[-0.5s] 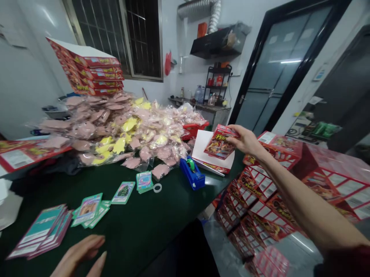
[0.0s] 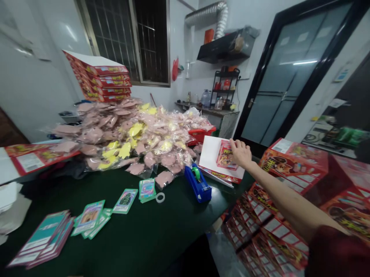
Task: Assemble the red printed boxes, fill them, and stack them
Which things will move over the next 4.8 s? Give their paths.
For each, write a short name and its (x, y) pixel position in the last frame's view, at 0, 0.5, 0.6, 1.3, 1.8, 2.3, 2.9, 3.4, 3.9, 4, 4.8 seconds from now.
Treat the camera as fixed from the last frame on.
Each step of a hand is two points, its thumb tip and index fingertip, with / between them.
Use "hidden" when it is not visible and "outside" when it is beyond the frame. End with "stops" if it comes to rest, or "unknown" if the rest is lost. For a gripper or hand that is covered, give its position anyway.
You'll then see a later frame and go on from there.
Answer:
red printed box: (227, 154) hidden hidden hidden (200, 177) stops
right hand: (232, 154)/(231, 141) (154, 177)/(151, 169) (118, 200)/(115, 194) outside unknown

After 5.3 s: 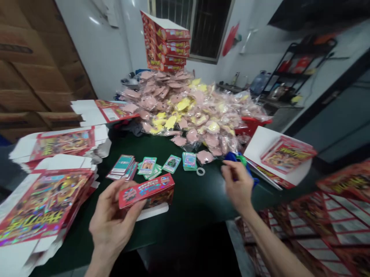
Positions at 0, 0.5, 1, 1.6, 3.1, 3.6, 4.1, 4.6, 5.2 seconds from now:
red printed box: (147, 195) (147, 196) (147, 195) (149, 198) (154, 197) (157, 192) hidden hidden (137, 220)
toy in clear plastic bag: hidden hidden hidden hidden hidden hidden (196, 139) (179, 151) (174, 204)
left hand: (144, 200)/(123, 180) (145, 197)/(129, 180) (144, 194)/(128, 178) (142, 197)/(128, 182) (148, 203)/(150, 191) (122, 217)/(97, 193) unknown
right hand: (224, 169)/(222, 163) (247, 173)/(252, 178) (259, 181)/(257, 186) (244, 198)/(245, 203) (153, 206)/(164, 214) (163, 190)/(160, 193) (195, 142)/(187, 137) (187, 140)/(188, 143) (177, 202)/(167, 198)

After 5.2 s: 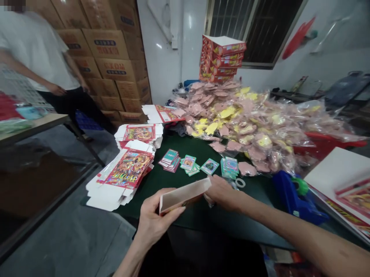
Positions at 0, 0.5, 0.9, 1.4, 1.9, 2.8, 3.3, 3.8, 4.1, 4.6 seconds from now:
red printed box: (185, 197) (189, 194) (202, 202) (202, 197) (195, 193) (189, 192) (169, 185) (167, 189) (167, 189) (158, 188)
toy in clear plastic bag: (210, 200) (243, 184) (238, 168) (218, 178) (201, 177) (175, 182) (165, 184) (163, 189) (162, 189) (155, 188)
green-bordered picture cards: hidden hidden hidden hidden (231, 162) (231, 162) (231, 162) (230, 163) (230, 163) (222, 162)
left hand: (180, 208)/(176, 194) (194, 196)/(189, 185) (207, 202)/(201, 190) (210, 200)/(204, 189) (200, 200)/(195, 195) (196, 207)/(190, 195) (172, 191)/(165, 184) (171, 195)/(165, 187) (172, 196)/(165, 187) (165, 193)/(155, 185)
right hand: (213, 200)/(204, 193) (258, 175)/(264, 166) (238, 166)/(236, 163) (216, 191)/(216, 162) (198, 196)/(197, 179) (192, 202)/(182, 193) (236, 173)/(233, 167) (228, 171)/(231, 172) (231, 168)/(231, 172) (207, 167)/(211, 167)

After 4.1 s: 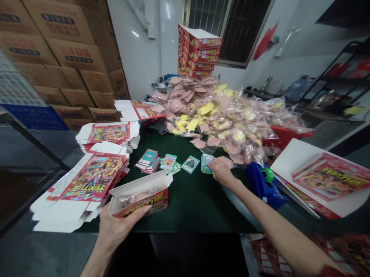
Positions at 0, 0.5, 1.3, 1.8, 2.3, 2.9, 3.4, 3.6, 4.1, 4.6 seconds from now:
red printed box: (140, 197) (130, 198) (137, 196) (141, 197) (167, 199) (161, 199) (166, 201) (166, 205) (176, 218) (167, 207)
toy in clear plastic bag: (134, 199) (125, 199) (133, 197) (135, 197) (163, 202) hidden hidden hidden hidden hidden
green-bordered picture cards: (208, 162) (200, 161) (189, 164) (196, 157) hidden (125, 213) hidden (129, 221) (144, 231) hidden
left hand: (147, 204)/(139, 196) (138, 203)/(126, 195) (143, 204)/(134, 196) (145, 204)/(139, 195) (170, 210)/(164, 201) (169, 213)/(165, 199) (172, 215)/(167, 199) (172, 217)/(164, 204) (172, 227)/(167, 199) (172, 222)/(163, 193)
right hand: (210, 165)/(211, 169) (188, 166)/(191, 165) (189, 167)/(190, 170) (207, 157)/(203, 146) (196, 191)/(180, 187) (163, 208)/(157, 197) (193, 210)/(178, 202) (191, 227)/(176, 223) (189, 238)/(178, 240) (173, 214)/(165, 207)

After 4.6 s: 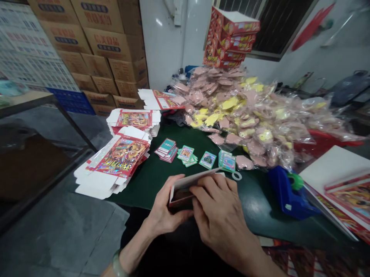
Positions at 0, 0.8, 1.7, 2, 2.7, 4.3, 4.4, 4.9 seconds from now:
red printed box: (190, 192) (193, 181) (194, 186) (193, 186) (189, 181) (187, 178) (187, 178) (190, 180)
left hand: (192, 207)/(185, 179) (175, 173)/(176, 161) (181, 176)/(185, 173) (177, 181)/(182, 181) (187, 181)/(187, 175) (191, 181)/(183, 176) (191, 181)/(183, 177) (188, 184)/(187, 178)
right hand: (197, 199)/(189, 191) (218, 180)/(216, 173) (215, 183)/(209, 178) (213, 193)/(208, 181) (225, 193)/(236, 176) (305, 206)/(299, 211) (303, 208)/(299, 214) (230, 198)/(236, 182)

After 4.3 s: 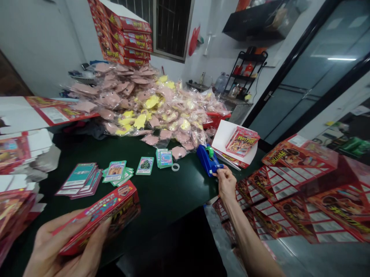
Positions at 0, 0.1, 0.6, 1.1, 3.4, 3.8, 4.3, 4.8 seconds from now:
red printed box: (101, 218) (101, 218) (102, 221) (100, 225) (233, 119) (235, 118) (240, 119) (238, 123)
left hand: (109, 217)/(92, 221) (109, 217)/(92, 222) (105, 224)/(91, 224) (109, 228)/(78, 226) (190, 173)/(199, 165) (230, 157)/(228, 153) (227, 159)/(225, 156) (224, 148)/(222, 144)
right hand: (217, 170)/(216, 174) (216, 172)/(217, 177) (151, 212)/(152, 192) (107, 226)/(138, 176) (243, 118)/(241, 114) (245, 118)/(239, 113) (251, 117)/(247, 115) (253, 118)/(247, 119)

